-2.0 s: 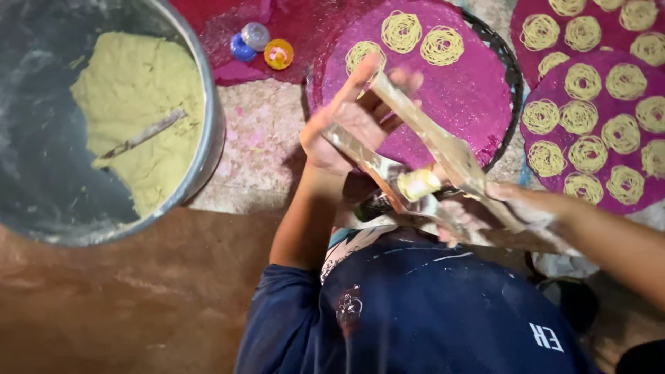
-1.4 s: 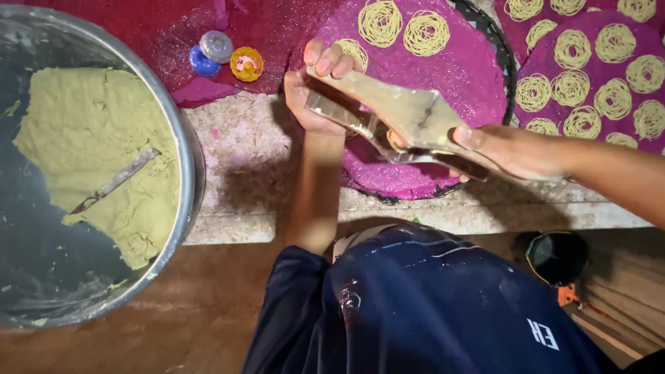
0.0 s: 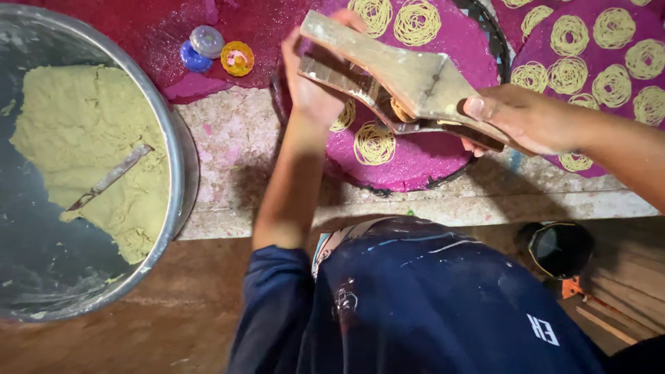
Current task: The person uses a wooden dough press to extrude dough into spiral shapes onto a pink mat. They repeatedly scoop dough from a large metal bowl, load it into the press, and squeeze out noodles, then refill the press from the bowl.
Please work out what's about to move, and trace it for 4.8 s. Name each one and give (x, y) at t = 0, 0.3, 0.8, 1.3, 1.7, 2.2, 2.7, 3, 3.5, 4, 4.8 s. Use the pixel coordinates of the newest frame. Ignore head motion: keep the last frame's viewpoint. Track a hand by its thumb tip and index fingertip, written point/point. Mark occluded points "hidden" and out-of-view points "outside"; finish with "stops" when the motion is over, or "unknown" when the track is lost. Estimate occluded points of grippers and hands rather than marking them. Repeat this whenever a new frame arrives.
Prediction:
wooden dough press: (418, 91) (419, 83) (423, 104) (419, 77) (417, 64) (425, 57) (429, 36) (449, 24) (471, 51) (460, 39) (493, 27)
left hand: (308, 36)/(343, 42) (357, 110)/(368, 98) (262, 54)/(322, 3) (293, 14)/(315, 21) outside/(305, 0) outside (359, 28)/(384, 36) (368, 90)/(364, 51) outside outside outside
right hand: (472, 100)/(460, 136) (472, 97)/(460, 126) (480, 107)/(463, 133) (457, 78)/(464, 121) (457, 66)/(470, 114) (471, 62)/(482, 107) (481, 47)/(472, 77) (498, 45)/(482, 77) (513, 63)/(510, 118) (507, 54)/(503, 90) (545, 38)/(546, 83)

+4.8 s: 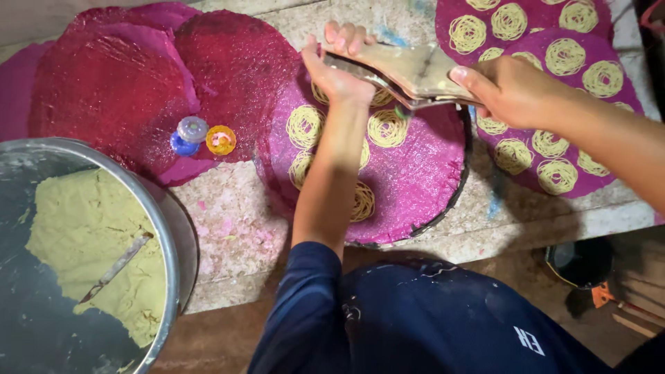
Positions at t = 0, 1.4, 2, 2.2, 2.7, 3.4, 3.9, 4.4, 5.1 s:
wooden dough press: (414, 76) (389, 139) (382, 120) (381, 129) (394, 107) (468, 119) (533, 158) (553, 166) (549, 166)
left hand: (309, 35)/(330, 42) (293, 98)/(312, 112) (281, 90)/(302, 99) (280, 96)/(299, 105) (314, 104)/(346, 111) (367, 177)/(366, 168) (388, 185)/(384, 180) (361, 177)/(375, 159) (372, 164)/(383, 148)
right hand: (458, 76)/(477, 109) (425, 132)/(441, 158) (419, 117)/(435, 138) (419, 124)/(440, 150) (435, 111)/(438, 127) (503, 152)/(474, 165) (559, 201)/(513, 197) (573, 216)/(523, 201) (562, 211)/(514, 205)

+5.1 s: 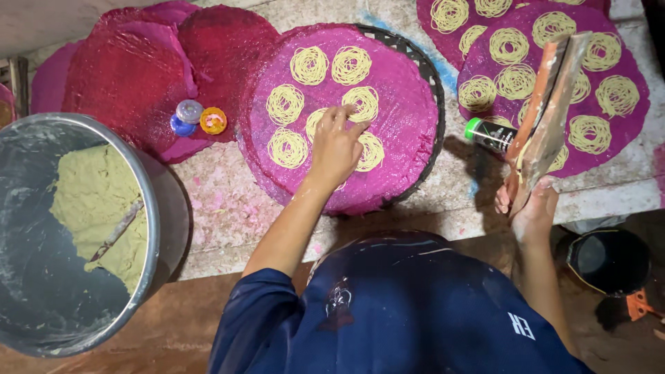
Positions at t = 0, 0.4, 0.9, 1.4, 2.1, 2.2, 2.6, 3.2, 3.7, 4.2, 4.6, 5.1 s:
wooden dough press: (540, 135) (538, 134) (321, 218) outside (26, 336) (14, 346) outside outside (25, 339) (29, 331) outside (3, 312)
flat dough-scooping stick: (117, 231) (117, 231) (117, 231) (117, 231) (117, 231) (119, 229) (124, 224) (182, 256) (97, 230) (71, 237) (80, 238) (115, 225)
left hand: (355, 141)/(365, 124) (274, 140)/(276, 137) (217, 278)/(153, 233) outside (51, 349)/(64, 329) (54, 343)/(35, 334) (23, 343)/outside (7, 338)/outside (47, 326)/outside (64, 315)/(29, 306) (16, 316)/outside (40, 301)/outside
right hand: (553, 181)/(508, 180) (551, 182)/(506, 180) (355, 253)/(356, 236) outside outside (65, 262)/(56, 254) (120, 250)/(116, 244) (160, 265)/(150, 267) (45, 267)/(51, 258) (6, 297)/(4, 293) (33, 281)/(9, 282) (95, 262)/(63, 259)

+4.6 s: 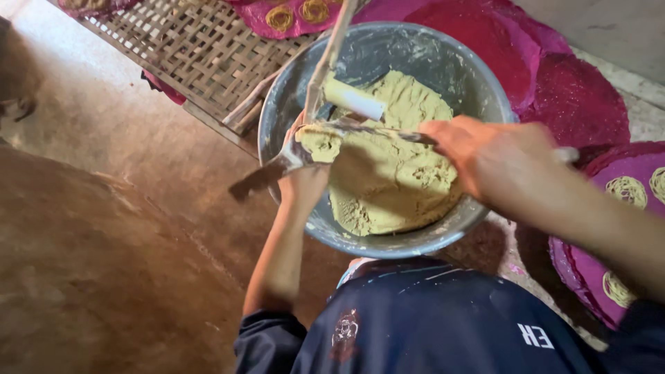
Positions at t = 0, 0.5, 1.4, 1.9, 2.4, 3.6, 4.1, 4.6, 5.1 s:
wooden dough press: (310, 135) (326, 128) (329, 149) (325, 151) (267, 111) outside outside outside outside
flat dough-scooping stick: (421, 137) (403, 141) (443, 148) (419, 153) (381, 182) (373, 160) stops
round tray with pink mat: (618, 234) (618, 234) (618, 234) (618, 234) (618, 234) (618, 234) outside (628, 241) outside
left hand: (340, 143)/(321, 109) (346, 145)/(337, 117) (353, 169)/(342, 128) (345, 166)/(329, 126) (297, 130)/(279, 98) (636, 354)/(650, 324) (532, 273)/(512, 238) (541, 163)/(552, 152) outside
right hand: (437, 152)/(418, 134) (415, 164)/(398, 139) (444, 159)/(431, 154) (401, 173)/(398, 165) (398, 196)/(383, 172) outside outside outside outside

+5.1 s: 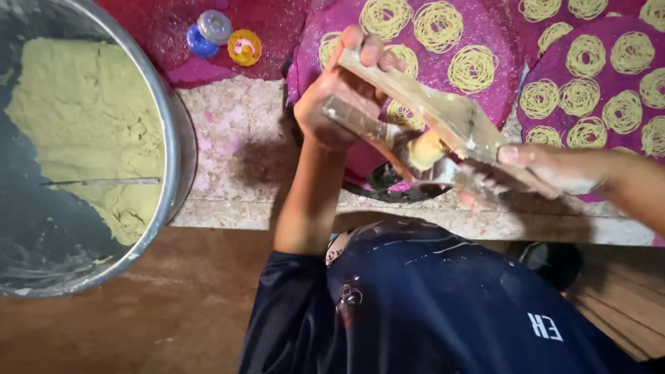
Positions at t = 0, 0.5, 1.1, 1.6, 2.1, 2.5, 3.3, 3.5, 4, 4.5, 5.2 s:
wooden dough press: (442, 135) (410, 128) (413, 105) (411, 88) (407, 88) (455, 64) (393, 102) (377, 111) (383, 111) (395, 104) (389, 78)
dough noodle spiral: hidden hidden (371, 149) (371, 149) (371, 149) (372, 148) (93, 146) stops
left hand: (323, 83)/(357, 28) (294, 85)/(307, 71) (291, 64)/(309, 51) (284, 48)/(311, 37) (355, 143)/(346, 120) (375, 156)/(375, 140) (251, 66)/(285, 71) (249, 74)/(280, 81) (249, 72)/(279, 78) (261, 68)/(289, 71) (341, 116)/(346, 107)
right hand: (497, 147)/(484, 181) (456, 134)/(452, 173) (454, 114)/(466, 151) (458, 106)/(465, 137) (455, 110)/(445, 122) (514, 112)/(457, 109) (440, 104)/(453, 148) (420, 111)/(437, 140) (423, 107)/(445, 139) (434, 101)/(452, 135) (435, 91)/(445, 113)

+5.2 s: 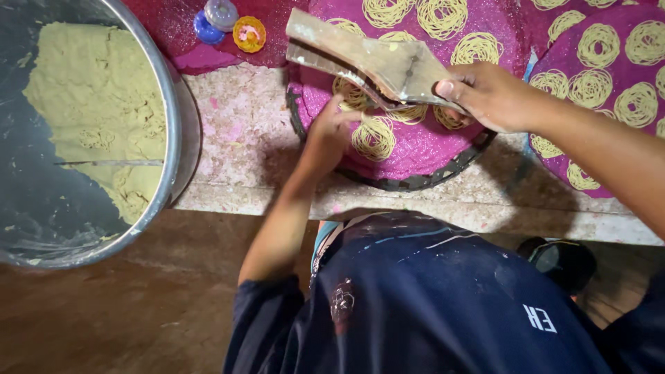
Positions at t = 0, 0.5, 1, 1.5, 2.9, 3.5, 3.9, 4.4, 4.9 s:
wooden dough press: (395, 73) (476, 72) (489, 76) (444, 98) (454, 103) (475, 89) (502, 63) outside outside
round tray with pink mat: (407, 79) (403, 81) (409, 69) (409, 69) (409, 69) (409, 69) (409, 69) (397, 93) (417, 76)
left hand: (346, 111)/(351, 102) (354, 170)/(371, 145) (363, 105)/(369, 65) (338, 37)/(362, 55) (345, 38)/(368, 55) (400, 72)/(429, 92) (406, 148)/(409, 109) (323, 139)/(328, 114) (316, 141)/(311, 117)
right hand: (442, 86)/(451, 109) (529, 116)/(470, 123) (543, 117)/(499, 147) (489, 109)/(491, 138) (505, 109)/(506, 138) (519, 111)/(519, 132) (541, 101)/(519, 119) (412, 14)/outside outside

